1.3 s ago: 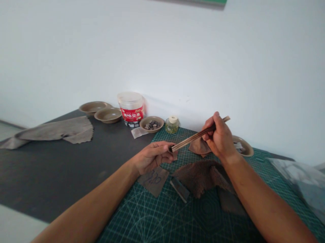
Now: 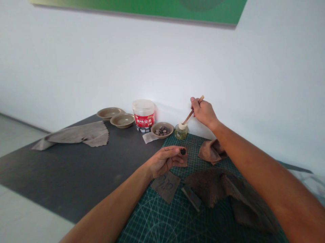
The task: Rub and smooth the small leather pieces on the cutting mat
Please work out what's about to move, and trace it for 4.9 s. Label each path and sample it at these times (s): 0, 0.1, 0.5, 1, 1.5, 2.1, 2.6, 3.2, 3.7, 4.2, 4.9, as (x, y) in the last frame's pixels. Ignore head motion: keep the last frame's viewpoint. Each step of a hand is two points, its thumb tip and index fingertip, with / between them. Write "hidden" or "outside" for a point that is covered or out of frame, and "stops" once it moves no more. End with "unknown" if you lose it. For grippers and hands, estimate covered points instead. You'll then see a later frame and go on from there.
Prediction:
small dark piece: (183, 151) (183, 152) (182, 148) hidden hidden hidden hidden hidden hidden (190, 150) hidden
small light brown cloth: (211, 152) (211, 152) (212, 154) (196, 161) (196, 170) (200, 173) (207, 163) (199, 172) (201, 166) (200, 171) (203, 173)
left hand: (180, 152)/(184, 150) (179, 151)/(184, 149) (179, 150)/(184, 146) (188, 153)/(192, 151) (194, 159)/(198, 155) (197, 159)/(202, 153) (194, 156)/(196, 151) (195, 157)/(198, 153) (197, 160)/(201, 155) (191, 153)/(192, 148) (196, 159)/(196, 155)
right hand: (190, 99)/(191, 110) (186, 103)/(190, 113) (211, 149)/(212, 147) (201, 156)/(197, 161) (196, 154)/(186, 158) (200, 151)/(189, 162) (209, 150)/(205, 149) (197, 159)/(198, 162) (199, 153)/(203, 159) (198, 155)/(200, 158) (198, 158)/(195, 155)

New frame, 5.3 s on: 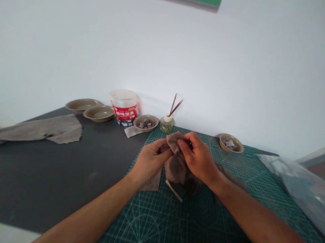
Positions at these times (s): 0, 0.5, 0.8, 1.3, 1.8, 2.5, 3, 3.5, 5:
small light brown cloth: (176, 159) (176, 164) (179, 167) (181, 162) (182, 159) (181, 164) (176, 169) (194, 144) (177, 166)
left hand: (179, 150)/(179, 143) (174, 150)/(178, 144) (177, 156)/(182, 150) (175, 153)/(181, 148) (176, 146)/(175, 141) (176, 149)/(176, 140) (178, 152)/(181, 145) (175, 151)/(176, 141) (177, 151)/(178, 144)
right hand: (181, 143)/(181, 143) (180, 142)/(175, 146) (182, 138)/(175, 144) (188, 132)/(179, 138) (185, 141)/(183, 143) (185, 139)/(178, 145) (179, 145)/(169, 146) (202, 128)/(198, 129) (180, 149)/(178, 147)

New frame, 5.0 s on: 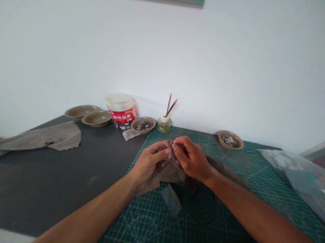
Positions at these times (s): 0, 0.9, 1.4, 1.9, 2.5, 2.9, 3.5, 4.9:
left hand: (172, 151)/(173, 144) (170, 147)/(171, 140) (173, 150)/(176, 143) (169, 148)/(167, 140) (172, 151)/(173, 142) (176, 152)/(178, 143) (178, 151)/(179, 142) (173, 152)/(174, 149)
right hand: (174, 149)/(173, 147) (173, 149)/(174, 150) (175, 147)/(175, 147) (181, 140)/(181, 144) (175, 146)/(168, 147) (181, 141)/(169, 144) (182, 138)/(169, 138) (176, 145)/(177, 149)

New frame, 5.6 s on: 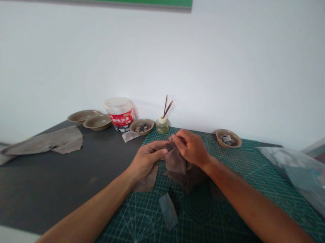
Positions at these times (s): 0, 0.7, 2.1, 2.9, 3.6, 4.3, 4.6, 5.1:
small dark piece: (170, 146) (162, 156) (204, 133) (199, 146) (236, 132) (235, 137) (235, 136) hidden
small light brown cloth: (176, 160) (197, 134) (186, 145) stops
left hand: (168, 151)/(170, 145) (159, 161)/(164, 149) (157, 151)/(160, 140) (164, 153)/(167, 148) (158, 146)/(158, 142) (156, 143)/(157, 141) (159, 145)/(155, 151) (159, 146)/(152, 156)
right hand: (174, 140)/(177, 145) (203, 115)/(202, 120) (204, 137)/(204, 131) (202, 149)/(199, 144) (235, 135)/(232, 129) (237, 138)/(231, 135) (234, 140)/(230, 137) (237, 133)/(234, 133)

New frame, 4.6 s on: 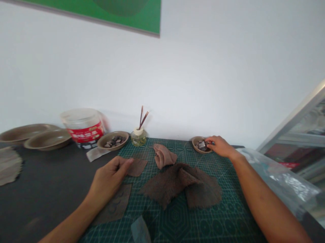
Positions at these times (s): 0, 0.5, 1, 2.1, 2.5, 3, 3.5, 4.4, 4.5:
left hand: (132, 161)/(128, 169) (132, 162)/(124, 175) (128, 158)/(130, 152) (108, 153)/(130, 154) (109, 154)/(134, 152) (102, 153)/(131, 144) (108, 151)/(133, 144) (112, 152)/(137, 149) (113, 152)/(137, 150)
right hand: (208, 146)/(205, 144) (209, 140)/(207, 139) (220, 122)/(218, 134) (191, 144)/(183, 156) (191, 144)/(184, 154) (191, 144)/(184, 154) (190, 145)/(184, 154) stops

